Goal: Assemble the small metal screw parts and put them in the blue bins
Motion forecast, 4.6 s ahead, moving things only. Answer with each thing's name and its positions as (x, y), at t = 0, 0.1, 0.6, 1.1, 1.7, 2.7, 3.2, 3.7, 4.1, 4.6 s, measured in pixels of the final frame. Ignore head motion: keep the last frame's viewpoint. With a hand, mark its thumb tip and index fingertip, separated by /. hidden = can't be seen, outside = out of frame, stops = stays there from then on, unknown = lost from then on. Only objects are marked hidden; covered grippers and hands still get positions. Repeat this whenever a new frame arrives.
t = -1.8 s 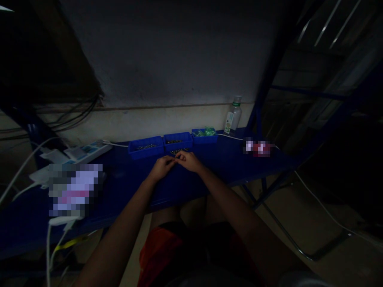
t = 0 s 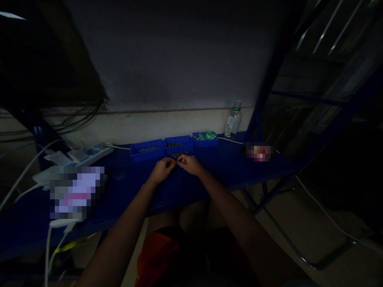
left hand: (175, 163)/(176, 164) (175, 163)/(176, 163) (175, 162)/(175, 162) (176, 163)/(178, 164) (175, 162)/(177, 162) (171, 142)/(168, 142) (169, 162)/(170, 160) (170, 164)/(172, 163) stops
right hand: (178, 163)/(178, 161) (178, 163)/(178, 161) (178, 161)/(177, 161) (177, 163)/(176, 161) (178, 165)/(177, 163) (188, 156)/(188, 153) (187, 156)/(187, 154) (187, 156)/(187, 154) (188, 156)/(188, 155) (189, 158)/(189, 157)

